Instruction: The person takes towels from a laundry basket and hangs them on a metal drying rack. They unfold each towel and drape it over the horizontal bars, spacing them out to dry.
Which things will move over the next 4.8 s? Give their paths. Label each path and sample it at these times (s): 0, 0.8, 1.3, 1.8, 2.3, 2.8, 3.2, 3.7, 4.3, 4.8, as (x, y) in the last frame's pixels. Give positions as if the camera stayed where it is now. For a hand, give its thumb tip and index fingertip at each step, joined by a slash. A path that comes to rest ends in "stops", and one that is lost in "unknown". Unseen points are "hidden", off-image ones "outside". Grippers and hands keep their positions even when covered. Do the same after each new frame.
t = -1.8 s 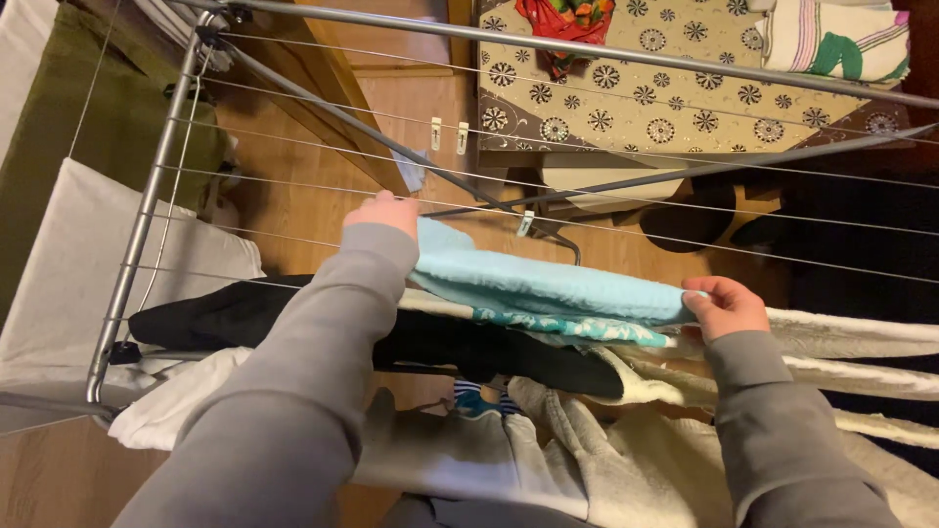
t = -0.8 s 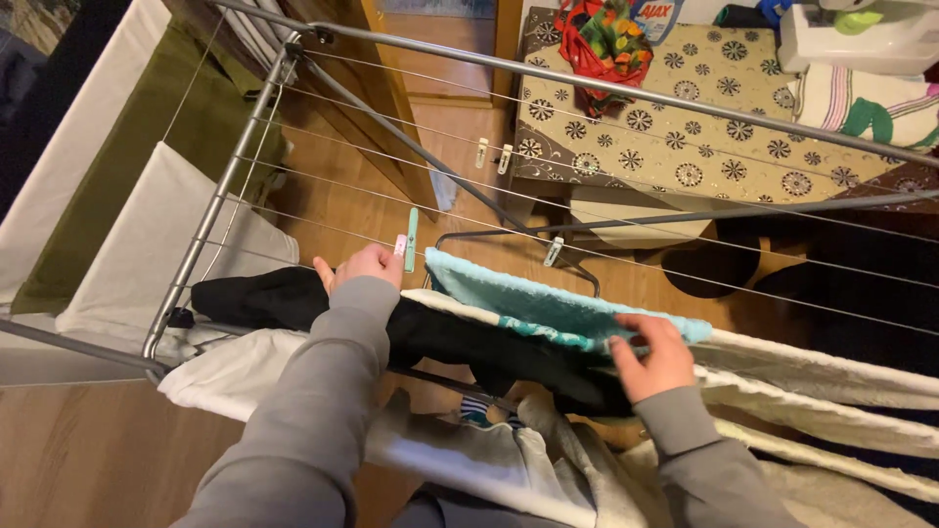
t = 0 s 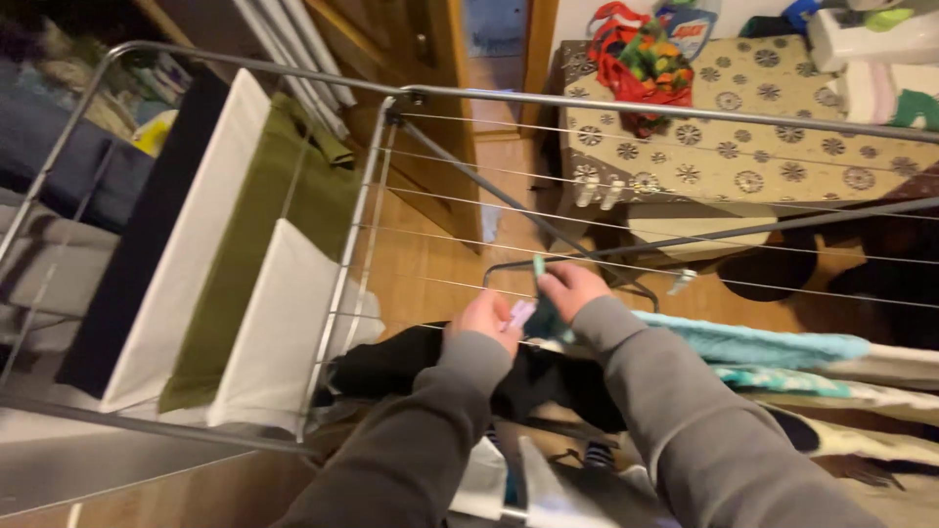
pink clothespin: (519, 314) (387, 380) (399, 380) (411, 380) (424, 387) (566, 400) (636, 439) (736, 418) (783, 381) (790, 381)
mint green clothespin: (538, 270) (551, 274) (461, 373) (462, 381) stops
left hand: (514, 331)/(505, 322) (380, 398)/(387, 375) (393, 402)/(388, 395) (404, 384)/(409, 380) (429, 390)/(422, 380) (554, 410)/(558, 392) (613, 413)/(614, 408) (674, 401)/(674, 390) (580, 360)/(574, 359) (590, 360)/(581, 367)
right hand: (535, 276)/(540, 271) (558, 279)/(554, 260) (477, 358)/(473, 347) (473, 376)/(470, 362) (454, 401)/(460, 352) (564, 398)/(560, 377) (606, 440)/(634, 403) (732, 434)/(740, 409) (761, 392)/(761, 355) (806, 395)/(796, 383)

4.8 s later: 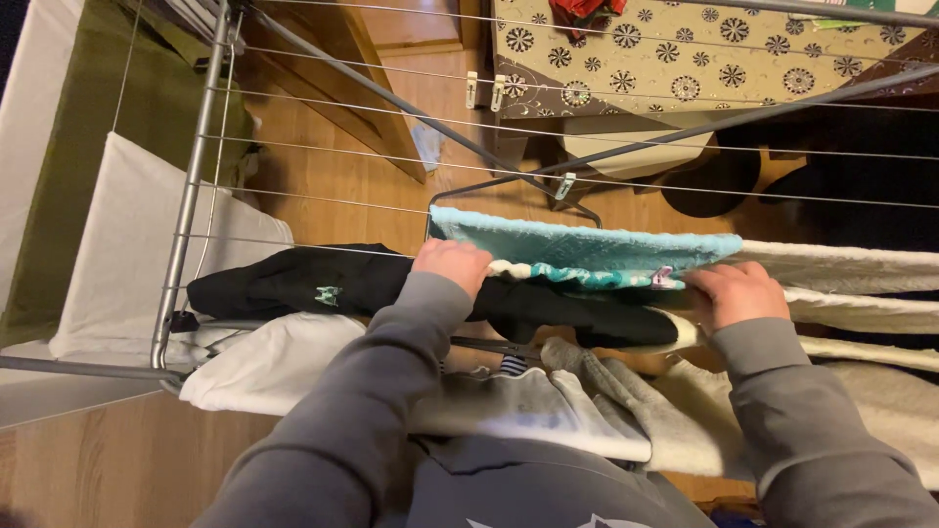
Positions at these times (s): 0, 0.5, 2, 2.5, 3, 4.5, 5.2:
left hand: (482, 268)/(476, 276) (496, 326)/(504, 304) outside outside outside outside outside
right hand: (690, 291)/(684, 280) (695, 348)/(690, 322) outside outside outside outside outside

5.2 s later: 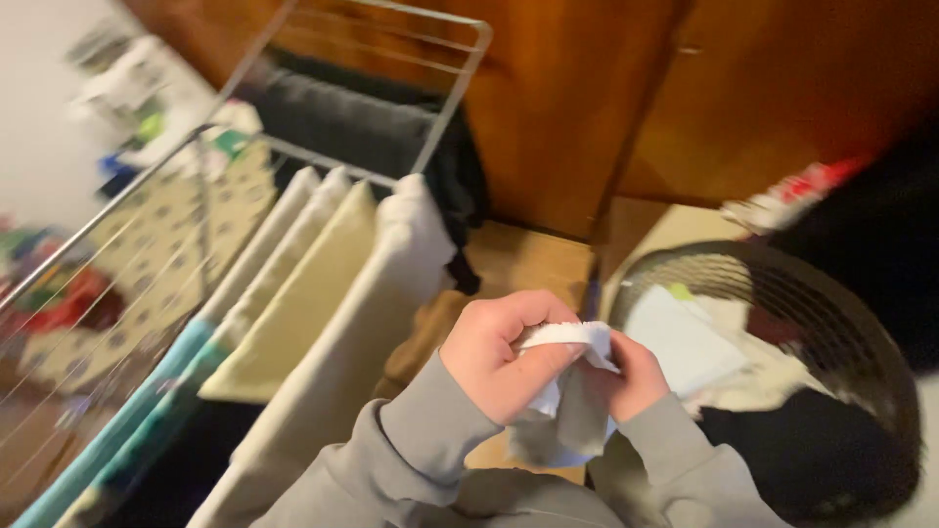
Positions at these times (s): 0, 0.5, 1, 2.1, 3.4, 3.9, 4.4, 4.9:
white terry towel: (565, 384) (297, 386) outside outside outside outside outside outside
left hand: (570, 343)/(572, 354) outside/(124, 496) outside outside outside outside outside outside
right hand: (578, 360)/(573, 345) (289, 353)/(265, 325) outside outside outside outside outside outside

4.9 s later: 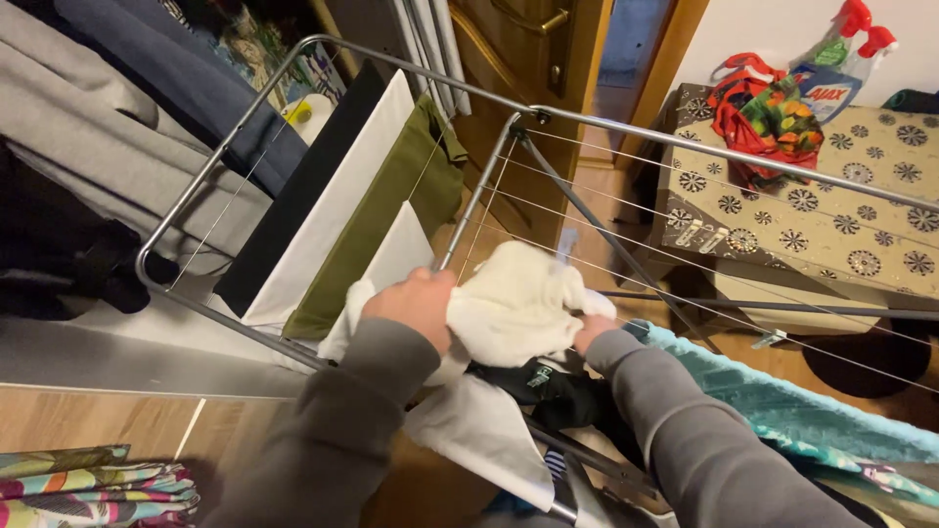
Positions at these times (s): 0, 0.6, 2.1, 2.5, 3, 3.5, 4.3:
white terry towel: (506, 305) (549, 317) (575, 349) (611, 323) (616, 282) (582, 268) (573, 315)
left hand: (440, 315)/(442, 302) (593, 357)/(594, 303) (490, 339)/(503, 332) (491, 254)/(495, 244) (477, 243)/(483, 208) (503, 248)/(514, 233) (504, 290)/(501, 281)
right hand: (556, 319)/(560, 313) (529, 354)/(548, 262) (623, 331)/(627, 310) (711, 345)/(720, 330) (763, 332)/(755, 333) (650, 320)/(673, 298) (643, 349)/(655, 326)

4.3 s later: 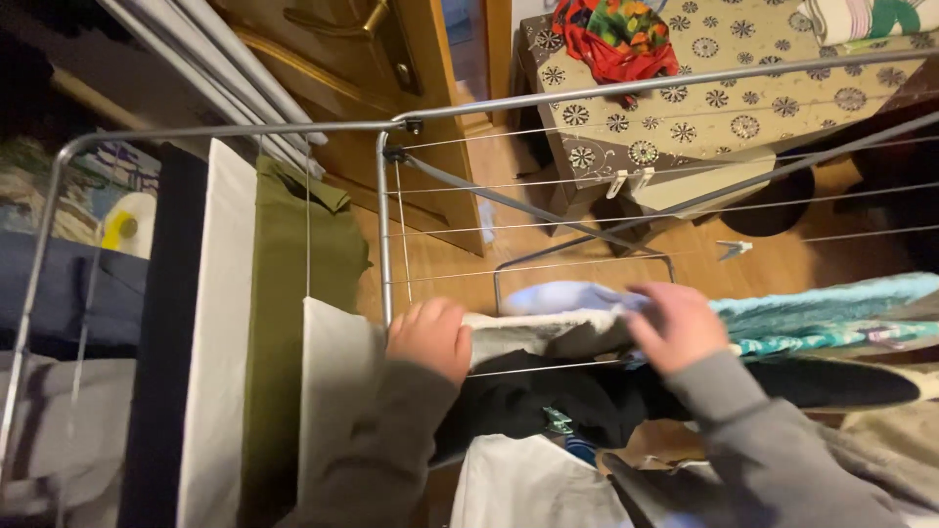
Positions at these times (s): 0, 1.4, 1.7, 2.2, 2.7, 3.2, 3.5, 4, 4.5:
white terry towel: (550, 323) (587, 319) (599, 306) (615, 317) (577, 323) (567, 320) (568, 285) stops
left hand: (466, 331)/(458, 320) (456, 332)/(448, 343) (402, 321)/(407, 300) (455, 320)/(453, 319) (454, 326)/(454, 326) (459, 330)/(460, 310) (486, 372)/(474, 339) (666, 493)/(671, 457) outside
right hand: (630, 318)/(629, 288) (704, 298)/(705, 267) (788, 273)/(798, 250) (765, 285)/(764, 266) (689, 318)/(688, 306) (665, 318)/(672, 289) (700, 390)/(704, 362) (817, 517)/(813, 487) outside

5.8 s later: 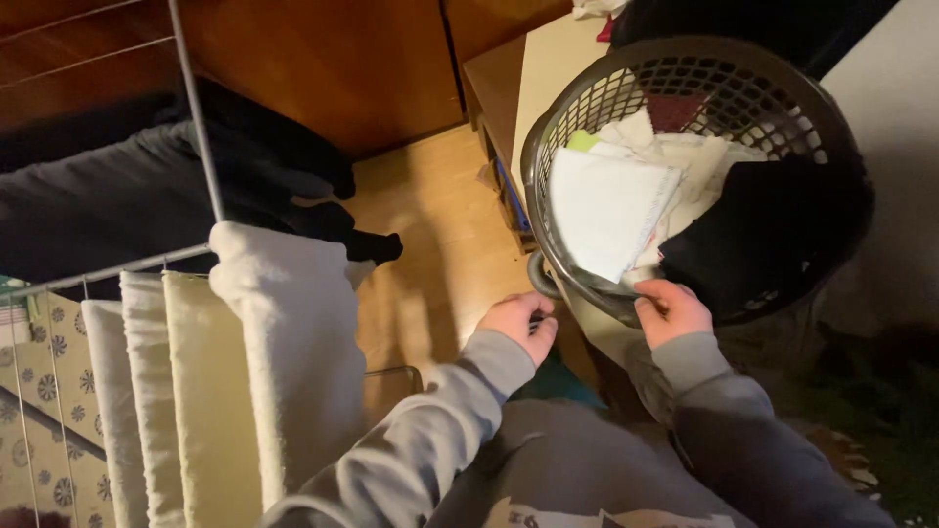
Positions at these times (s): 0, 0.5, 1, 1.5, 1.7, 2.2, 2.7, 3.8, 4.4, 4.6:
pale blue-white embroidered towel: (606, 208) (609, 202) (606, 200) (526, 217) (431, 297) outside outside outside (64, 429) (101, 451)
dark plastic laundry basket: (697, 183) (701, 160) (662, 155) (662, 155) (662, 155) (662, 155) hidden hidden hidden hidden
left hand: (551, 321)/(550, 312) (595, 266)/(594, 262) (626, 218)/(597, 215) (533, 239)/(534, 235) (442, 332)/(445, 325) outside outside outside outside outside
right hand: (640, 303)/(639, 288) (623, 255)/(624, 239) (652, 210)/(648, 199) (576, 317)/(534, 304) (503, 227)/(483, 214) outside outside outside (76, 419)/(95, 397) (85, 433)/(138, 388)

